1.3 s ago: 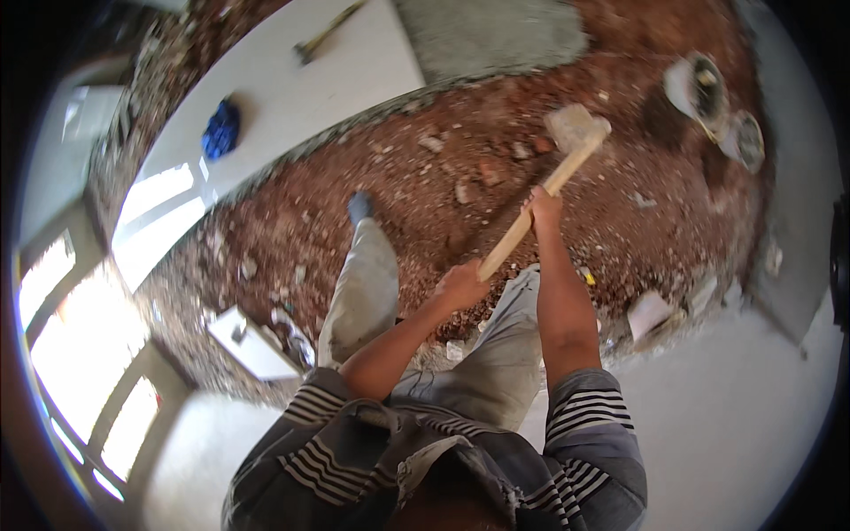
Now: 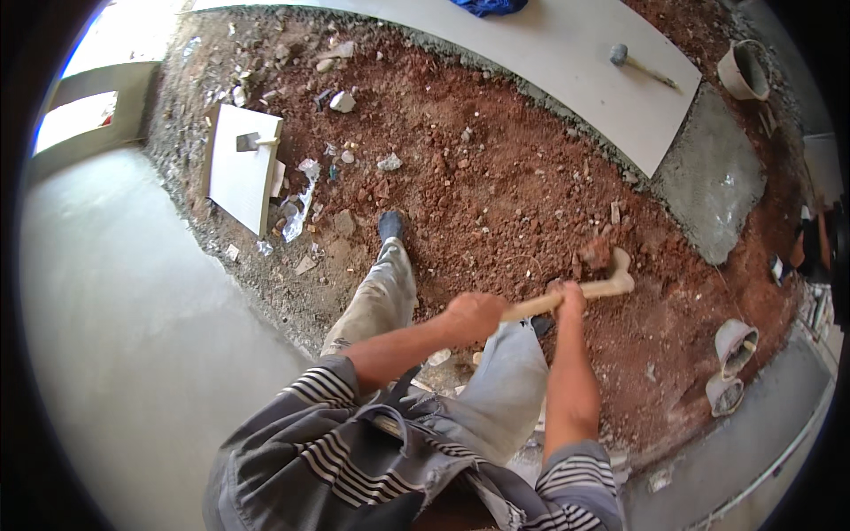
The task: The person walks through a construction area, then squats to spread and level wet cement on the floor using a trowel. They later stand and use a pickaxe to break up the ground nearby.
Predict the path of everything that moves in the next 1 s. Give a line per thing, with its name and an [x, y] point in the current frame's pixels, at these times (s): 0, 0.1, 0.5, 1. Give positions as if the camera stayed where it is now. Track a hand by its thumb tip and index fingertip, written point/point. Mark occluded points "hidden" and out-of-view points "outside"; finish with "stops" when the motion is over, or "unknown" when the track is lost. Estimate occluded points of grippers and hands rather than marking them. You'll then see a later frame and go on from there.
wooden-handled hoe: [579, 291] [557, 271] [392, 196] [586, 333]
left hand: [491, 322]/[497, 310] [449, 299]/[456, 288] [255, 248]/[262, 237] [486, 332]/[494, 324]
right hand: [569, 279]/[567, 283] [544, 262]/[543, 269] [373, 193]/[374, 196] [571, 319]/[571, 322]

